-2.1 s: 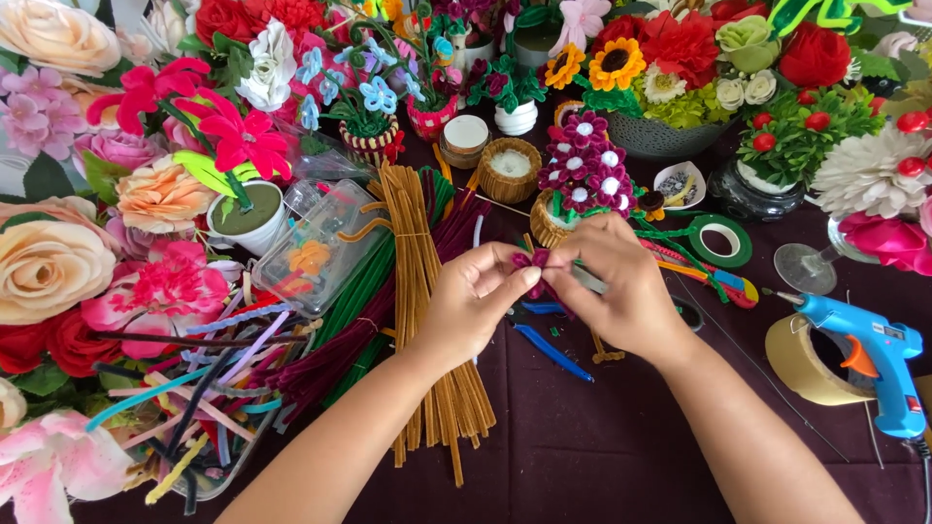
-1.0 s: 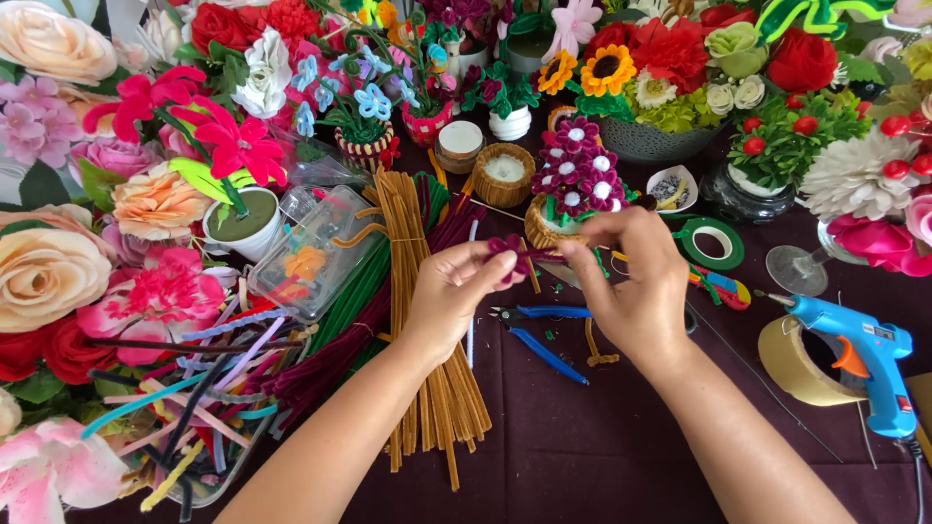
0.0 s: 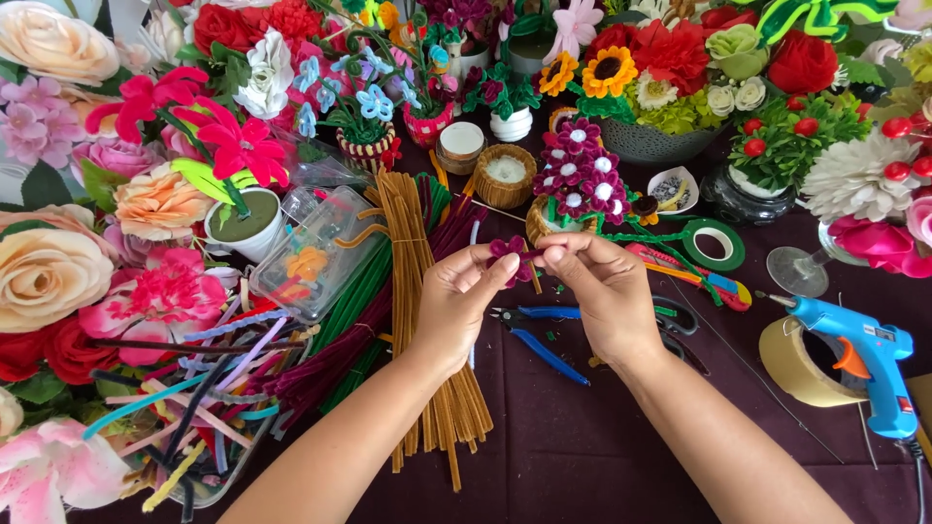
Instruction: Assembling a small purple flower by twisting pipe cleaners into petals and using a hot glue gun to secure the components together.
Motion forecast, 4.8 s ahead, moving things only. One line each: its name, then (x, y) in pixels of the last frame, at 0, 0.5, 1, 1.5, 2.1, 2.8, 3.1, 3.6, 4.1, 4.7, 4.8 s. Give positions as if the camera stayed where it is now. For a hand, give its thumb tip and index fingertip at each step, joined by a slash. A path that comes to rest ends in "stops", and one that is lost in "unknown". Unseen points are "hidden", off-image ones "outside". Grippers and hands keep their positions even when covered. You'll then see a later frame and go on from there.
small purple pipe cleaner flower with green stem: (513, 256) (514, 257) (522, 276) (527, 279) (529, 272) (526, 267) (519, 261) (527, 263) (529, 275) (525, 270) (524, 265)
left hand: (521, 259)/(523, 248) (514, 258)/(518, 257) (524, 272)/(529, 273) (519, 265)/(529, 273) (531, 279)/(537, 273) (531, 273)/(537, 259) (525, 269)/(531, 259) (526, 275)/(530, 274) (531, 283)/(532, 280) (527, 279)/(526, 277) (522, 273)/(519, 271)
right hand: (547, 249)/(539, 240) (563, 253)/(542, 233) (553, 277)/(533, 279) (549, 287)/(541, 287) (539, 285)/(542, 284) (555, 252)/(546, 251) (539, 269)/(539, 263) (538, 268)/(542, 261) (542, 274)/(540, 277) (545, 268)/(538, 275) (558, 258)/(549, 242)

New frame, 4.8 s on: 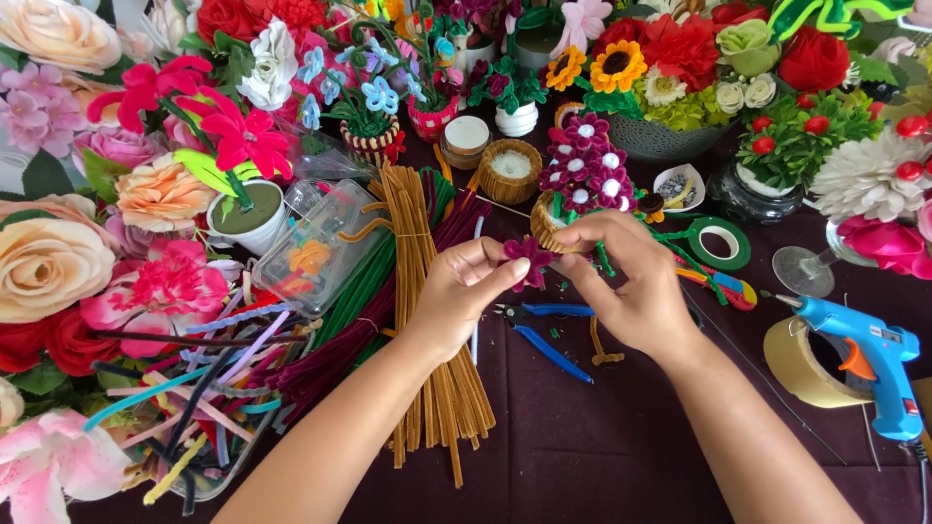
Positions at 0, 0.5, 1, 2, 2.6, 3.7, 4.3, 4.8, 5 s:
small purple pipe cleaner flower with green stem: (529, 261) (530, 292) (536, 293) (525, 255) (524, 254) (526, 259) (524, 252) stops
left hand: (527, 268)/(523, 266) (532, 288)/(533, 292) (535, 291)/(533, 297) (532, 262)/(529, 255) (534, 263)/(535, 249) (529, 269)/(528, 255) (523, 256)/(525, 236) (521, 261)/(520, 244) (519, 257)/(521, 243)
right hand: (564, 253)/(554, 237) (554, 283)/(545, 289) (552, 290)/(552, 295) (546, 258)/(546, 270) (550, 254)/(545, 260) (543, 259)/(545, 270) (541, 258)/(542, 262) (539, 263)/(535, 268) (523, 270)/(532, 268)

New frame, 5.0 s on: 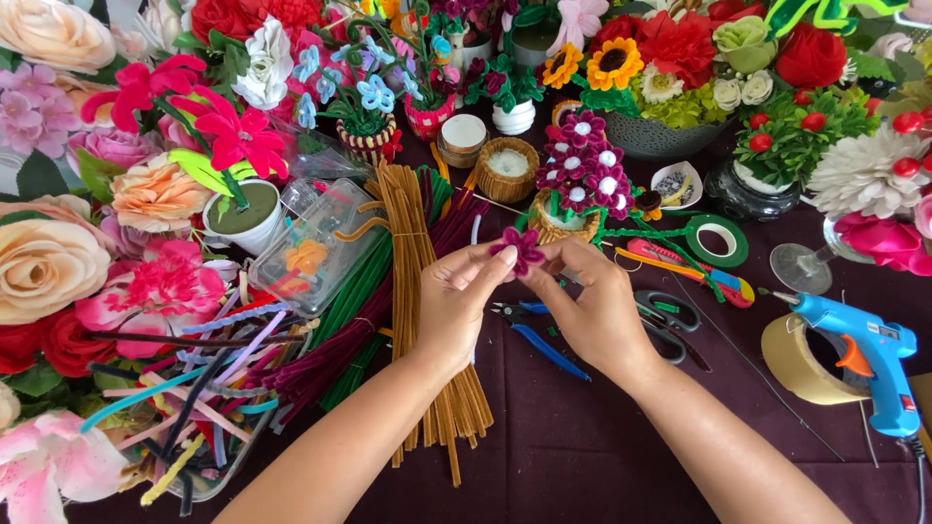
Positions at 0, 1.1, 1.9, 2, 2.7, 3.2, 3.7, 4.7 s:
small purple pipe cleaner flower with green stem: (520, 249) (520, 251) (522, 253) (520, 255) (518, 254) (519, 258) (526, 265) (521, 273)
left hand: (518, 256)/(520, 242) (524, 261)/(522, 247) (528, 263)/(527, 246) (531, 264)/(529, 244) (529, 261)/(524, 239) (527, 267)/(521, 244) (537, 274)/(534, 254) (533, 278)/(535, 263)
right hand: (522, 269)/(531, 267) (546, 253)/(540, 267) (539, 256)/(536, 267) (538, 256)/(536, 270) (543, 256)/(537, 264) (543, 253)/(537, 251) (546, 254)/(537, 268) (543, 266)/(539, 273)

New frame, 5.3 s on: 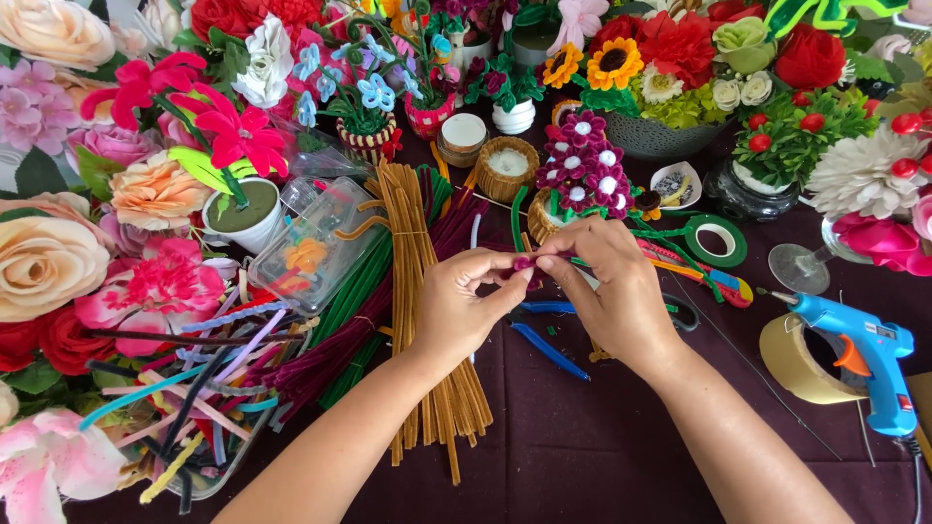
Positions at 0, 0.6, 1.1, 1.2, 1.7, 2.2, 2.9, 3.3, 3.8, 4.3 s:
small purple pipe cleaner flower with green stem: (523, 265) (523, 261) (523, 262) (523, 262) (520, 257) (525, 266) (522, 268) (529, 266) (527, 265) (524, 243)
left hand: (534, 276)/(533, 259) (527, 268)/(527, 243) (531, 275)/(528, 253) (526, 270)/(525, 252) (526, 266)/(526, 248) (528, 273)/(532, 250) (529, 273)/(528, 258) (524, 266)/(532, 252) (528, 270)/(527, 254) (488, 253)/(513, 245)
right hand: (543, 256)/(543, 257) (545, 251)/(539, 259) (544, 251)/(541, 254) (543, 252)/(540, 258) (543, 253)/(536, 256) (547, 251)/(543, 261) (537, 261)/(541, 258) (544, 252)/(540, 266) (542, 256)/(538, 260) (529, 263)/(513, 269)

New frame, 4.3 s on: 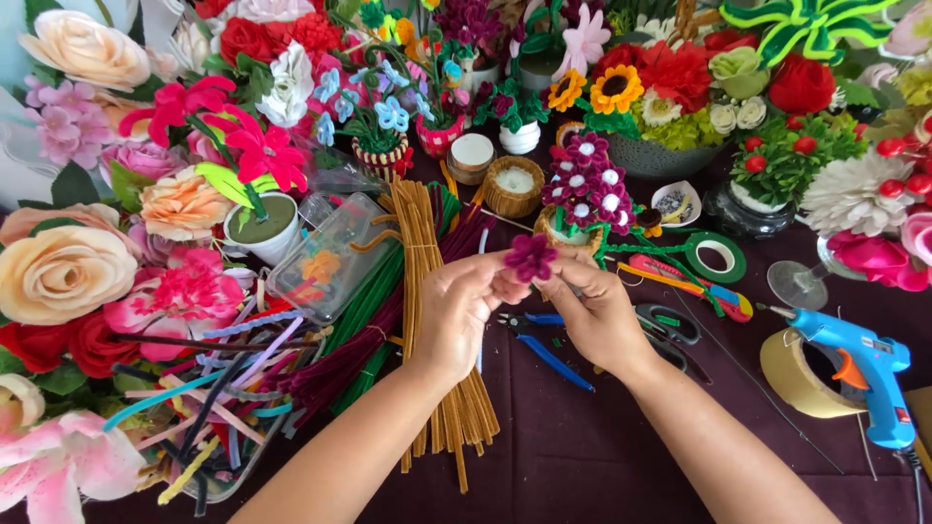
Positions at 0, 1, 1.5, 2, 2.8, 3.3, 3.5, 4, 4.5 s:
small purple pipe cleaner flower with green stem: (530, 258) (508, 258) (509, 258) (528, 271) (533, 276) (547, 288) (543, 286) (551, 305) (545, 296)
left hand: (497, 266)/(520, 259) (504, 264)/(500, 276) (509, 269)/(498, 277) (519, 278)/(517, 286) (527, 282)/(520, 291) (538, 292)/(524, 298) (529, 286)/(522, 294) (541, 306)/(543, 310) (538, 304)/(540, 301)
right hand: (535, 276)/(520, 282) (508, 304)/(498, 307) (520, 302)/(542, 263) (535, 281)/(536, 275) (537, 293)/(543, 281) (516, 312)/(532, 252) (522, 297)/(530, 266) (536, 335)/(512, 290) (534, 348)/(530, 245)

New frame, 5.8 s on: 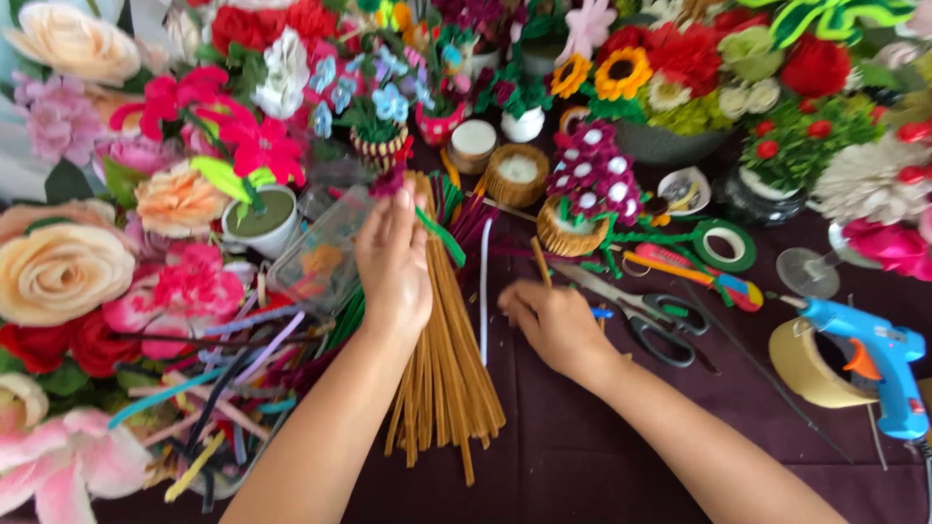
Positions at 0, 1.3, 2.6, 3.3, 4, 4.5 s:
small purple pipe cleaner flower with green stem: (392, 183) (564, 312) (564, 312) (564, 312) (564, 312) hidden
white pipe cleaner: (485, 291) (561, 286) (577, 287) (579, 285) (569, 274) (583, 286)
left hand: (407, 196)/(408, 193) (517, 265)/(509, 271) (560, 302)/(569, 289) (556, 299)/(567, 291) (548, 290)/(559, 280) (566, 300)/(577, 295)
right hand: (506, 303)/(502, 309) (552, 296)/(546, 284) (597, 269)/(594, 268) (597, 270)/(595, 265) (602, 264)/(599, 258) (596, 273)/(577, 278)

